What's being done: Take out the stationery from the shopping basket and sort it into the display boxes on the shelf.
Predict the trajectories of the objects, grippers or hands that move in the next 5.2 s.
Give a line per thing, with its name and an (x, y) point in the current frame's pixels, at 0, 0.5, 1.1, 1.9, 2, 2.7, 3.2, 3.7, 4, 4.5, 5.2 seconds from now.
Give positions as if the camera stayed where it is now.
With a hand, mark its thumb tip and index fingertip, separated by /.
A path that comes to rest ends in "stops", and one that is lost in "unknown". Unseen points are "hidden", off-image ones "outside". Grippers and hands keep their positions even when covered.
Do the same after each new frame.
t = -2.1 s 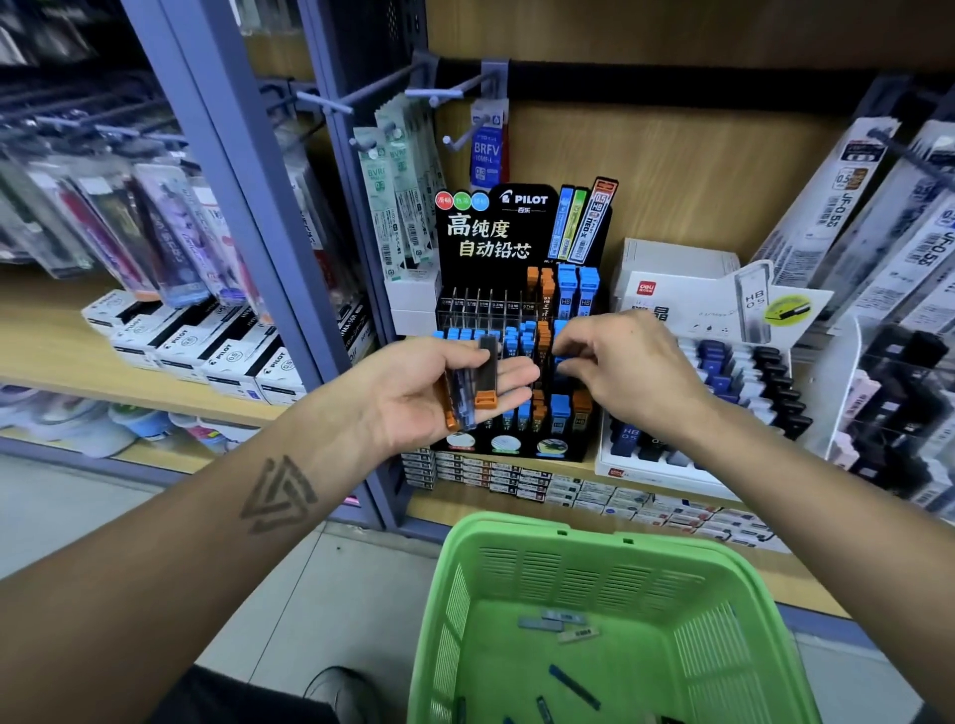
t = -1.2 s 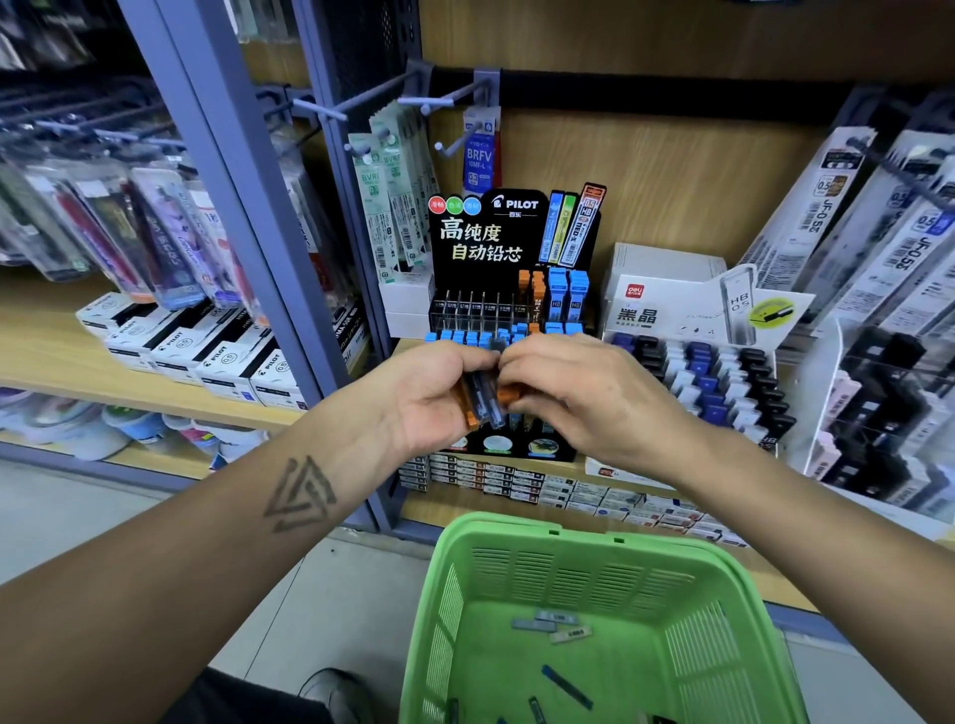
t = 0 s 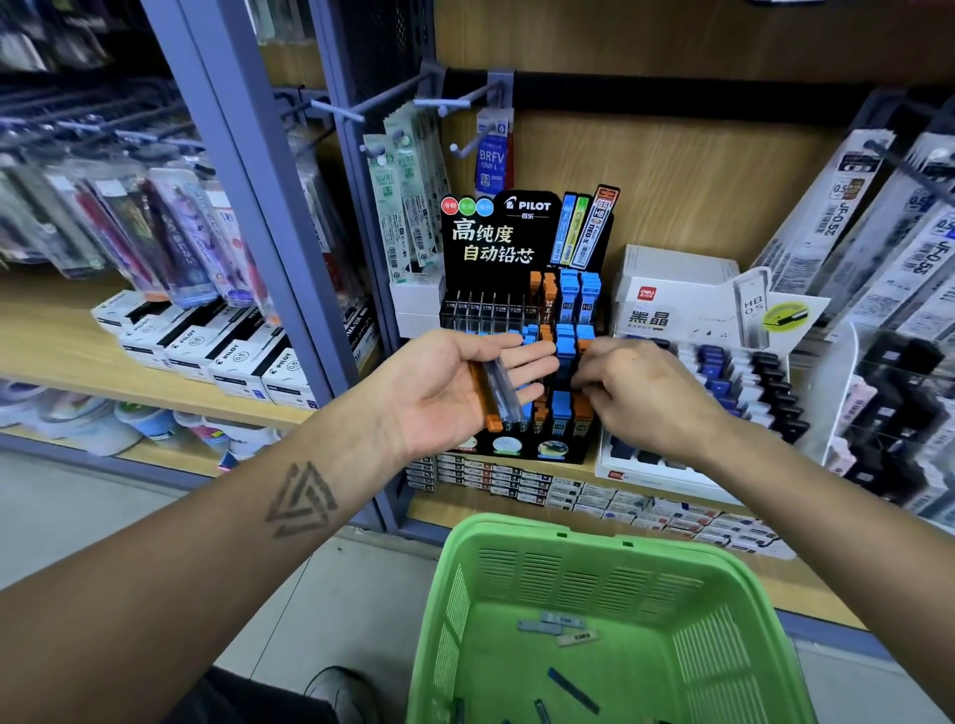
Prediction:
slim blue-capped lead case: (507, 391) (545, 332) (501, 328) (458, 369) (456, 368) (463, 384) hidden hidden hidden hidden hidden
slim blue-capped lead case: (497, 391) (467, 391) (430, 348) (379, 390) (377, 392) (380, 385) (398, 387) (455, 346) (469, 362) (461, 364) (454, 372)
slim orange-capped lead case: (488, 403) (461, 403) (404, 407) (371, 399) (368, 400) (375, 407) (390, 421) (390, 403) (390, 394) stops
left hand: (500, 363)/(532, 348) (478, 362)/(501, 342) (471, 358)/(473, 359) (384, 372)/(402, 371) (382, 370)/(398, 367) (391, 371)/(409, 363) (422, 382)/(444, 372) (402, 366)/(405, 368) (394, 371)/(424, 374) (403, 382)/(429, 379) (404, 377)/(416, 374)
right hand: (584, 376)/(563, 380) (535, 355)/(536, 301) (505, 318)/(510, 307) (452, 365)/(456, 353) (451, 365)/(457, 357) (457, 384)/(459, 388) (436, 367)/(404, 349) (478, 320)/(479, 309) (477, 347)/(472, 340) (466, 337)/(460, 329) (457, 358)/(452, 356)

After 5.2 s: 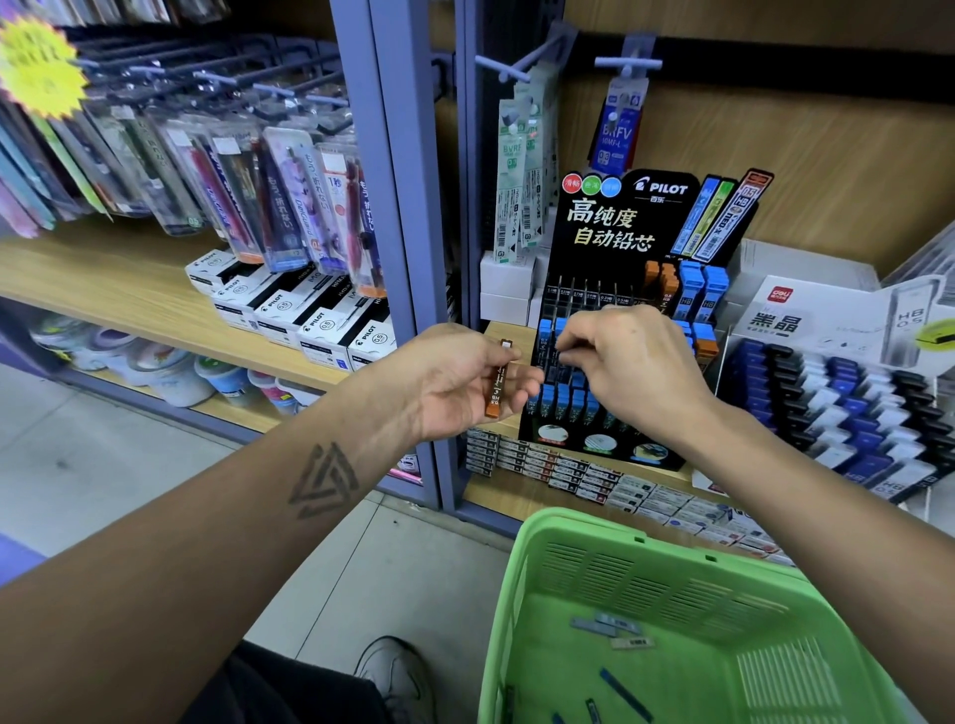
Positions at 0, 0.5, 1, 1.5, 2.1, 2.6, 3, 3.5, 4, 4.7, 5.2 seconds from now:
slim orange-capped lead case: (498, 379) (501, 380) (540, 373) (637, 347) (687, 366) (642, 381) (638, 388) (648, 396) hidden hidden hidden
dark slim lead case with blue cap: (625, 694) (625, 694) (625, 694) (625, 694) (625, 694) (625, 694) (625, 694) (625, 694) (625, 694) (625, 694) (616, 663)
left hand: (513, 364)/(524, 361) (518, 366)/(526, 364) (544, 351)/(540, 343) (607, 345)/(608, 338) (641, 403)/(655, 370) (605, 411)/(619, 407) (599, 407)/(621, 403) (597, 406)/(619, 400) (643, 650)/(650, 642) outside outside/(614, 685)
right hand: (565, 349)/(559, 346) (561, 363)/(554, 364) (593, 335)/(572, 330) (674, 377)/(666, 355) (702, 345)/(700, 333) (654, 363)/(652, 359) (658, 368)/(650, 366) (690, 389)/(643, 374) (754, 692)/(721, 670) outside outside/(671, 678)

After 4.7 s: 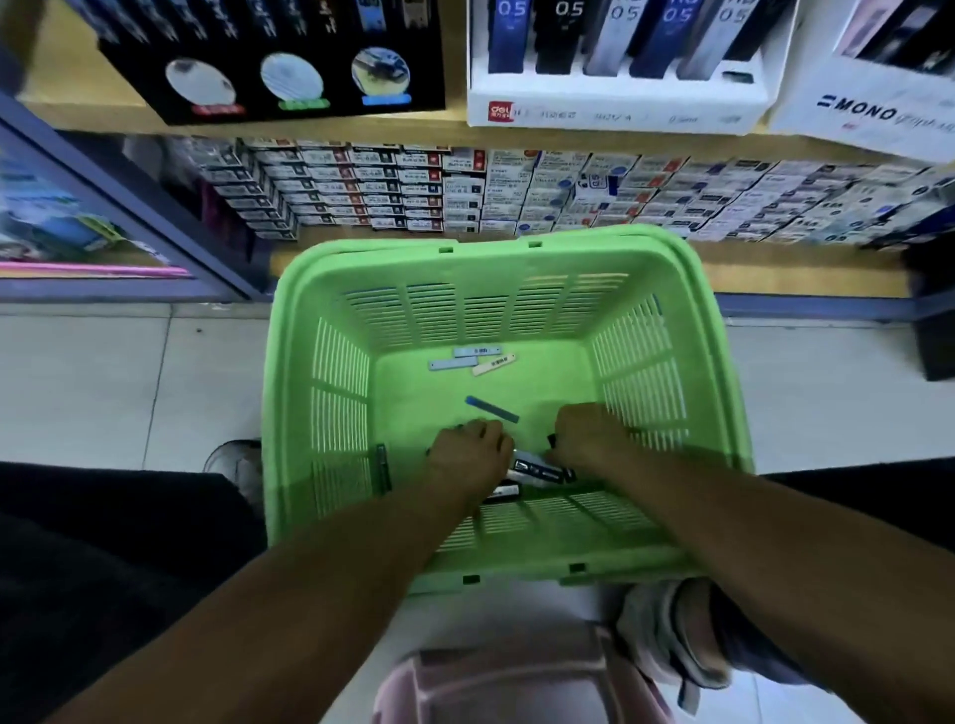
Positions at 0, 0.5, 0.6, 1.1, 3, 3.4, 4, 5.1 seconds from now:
bunch of black and blue lead cases: (507, 481) (500, 431) (492, 429) (456, 434) hidden (417, 406) (483, 422) (475, 413)
dark slim lead case with blue cap: (492, 409) (473, 380) (468, 372) (428, 371) stops
left hand: (475, 492)/(479, 461) (469, 441)/(479, 403) (467, 434)/(476, 395) (402, 464)/(385, 436) unknown
right hand: (548, 447)/(567, 436) (520, 428)/(531, 379) (525, 417)/(526, 366) (517, 419)/(523, 371) unknown

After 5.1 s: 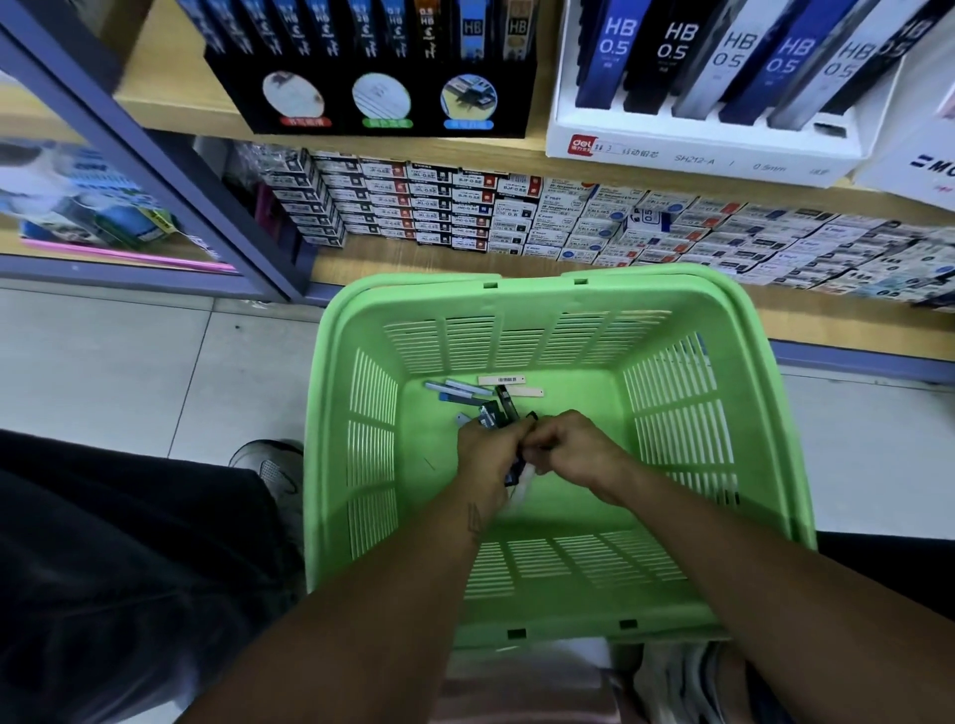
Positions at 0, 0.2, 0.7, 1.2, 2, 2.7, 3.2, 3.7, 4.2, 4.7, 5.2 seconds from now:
translucent white lead case: (522, 484) (528, 451) (541, 469) (520, 438) (687, 320) outside outside outside outside hidden hidden
bunch of black and blue lead cases: (501, 436) (489, 436) (481, 453) (478, 451) (599, 333) outside outside outside outside outside outside
left hand: (533, 427)/(521, 435) (523, 423)/(516, 428) (519, 453)/(515, 455) (506, 451)/(504, 446) (694, 343)/(651, 301) outside outside outside outside outside outside
right hand: (528, 457)/(516, 456) (538, 433)/(532, 418) (527, 437)/(511, 403) (514, 412)/(507, 396) (713, 287)/(686, 249) outside outside outside outside outside outside

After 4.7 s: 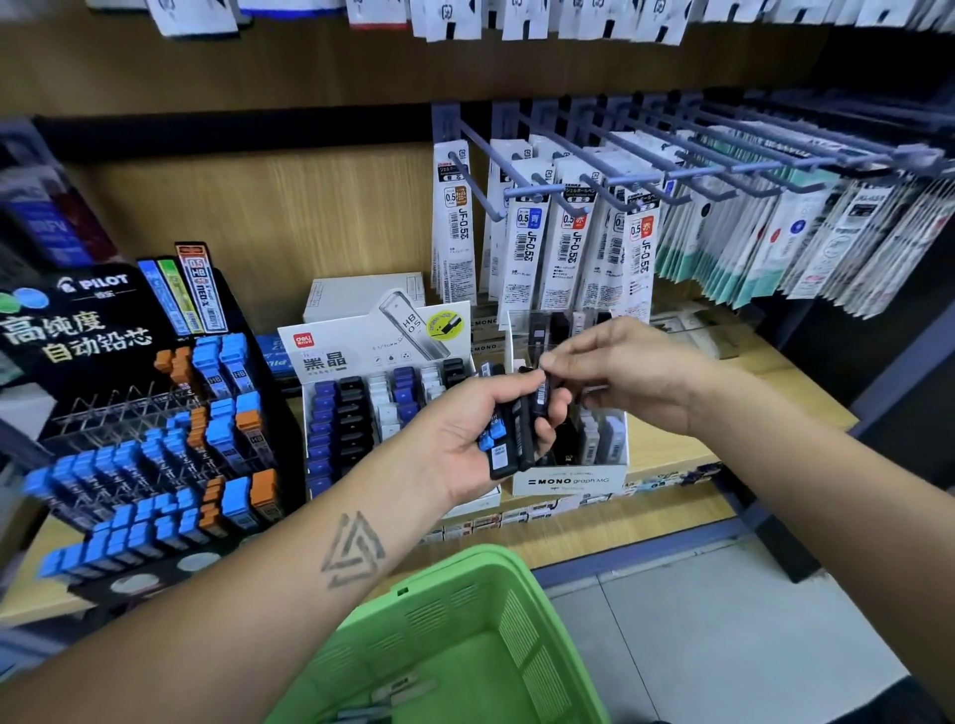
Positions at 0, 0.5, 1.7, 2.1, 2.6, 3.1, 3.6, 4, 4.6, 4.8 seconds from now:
black lead case: (542, 393) (548, 371) (609, 326) (601, 338) hidden hidden hidden hidden hidden hidden
black lead case: hidden (512, 439) (528, 431) (522, 423) (491, 389) (530, 374) (540, 355) (552, 322) (539, 341) (539, 340)
bunch of black and blue lead cases: (507, 431) (490, 443) (507, 435) (500, 427) (468, 402) (474, 416) (492, 423) (473, 410) (473, 417) (472, 418)
left hand: (551, 384)/(562, 389) (539, 395)/(550, 397) (553, 395)/(551, 394) (545, 382)/(542, 386) (480, 343)/(488, 357) (502, 367)/(502, 373) (534, 373)/(534, 378) (509, 362)/(504, 369) (510, 367)/(505, 374) (509, 368)/(504, 378)
right hand: (542, 363)/(537, 373) (570, 361)/(561, 339) (624, 307)/(613, 294) (596, 323)/(591, 315) (502, 412)/(509, 383) (538, 367)/(520, 331) (557, 341)/(542, 317) (569, 301)/(559, 283) (544, 314)/(542, 303) (545, 312)/(543, 305)

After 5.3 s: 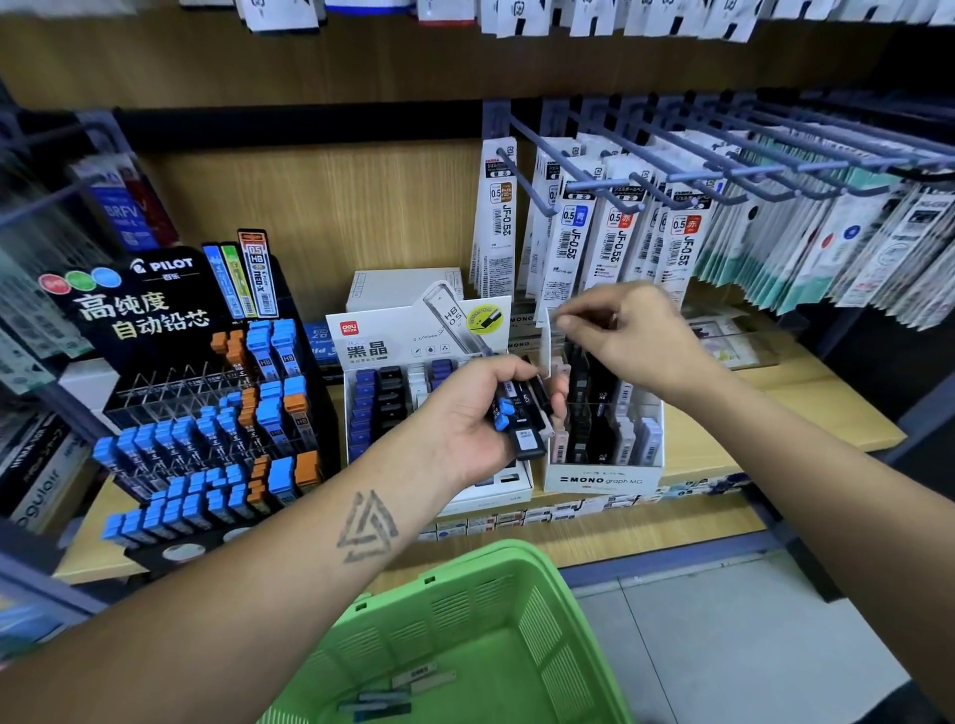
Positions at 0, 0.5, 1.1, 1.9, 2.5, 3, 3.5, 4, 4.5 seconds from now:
black lead case: (537, 403) (570, 384) (597, 344) (645, 341) hidden hidden hidden hidden hidden
pale pink lead case: hidden hidden hidden (576, 423) (562, 424) (543, 403) (532, 370) (557, 352) (591, 389)
bunch of black and blue lead cases: (515, 417) (524, 430) (528, 432) (548, 433) (531, 435) (517, 412) (488, 388) (504, 402) (519, 411)
left hand: (542, 381)/(558, 378) (566, 397)/(591, 393) (568, 400)/(577, 389) (587, 397)/(604, 388) (574, 392)/(588, 382) (543, 372)/(555, 372) (505, 346)/(526, 343) (534, 340)/(537, 346) (573, 364)/(579, 356)
right hand: (559, 327)/(552, 327) (576, 365)/(567, 349) (620, 331)/(615, 311) (665, 325)/(660, 319) (587, 340)/(581, 334) (548, 362)/(563, 354) (554, 398)/(540, 382) (571, 386)/(585, 367) (583, 384)/(582, 362)

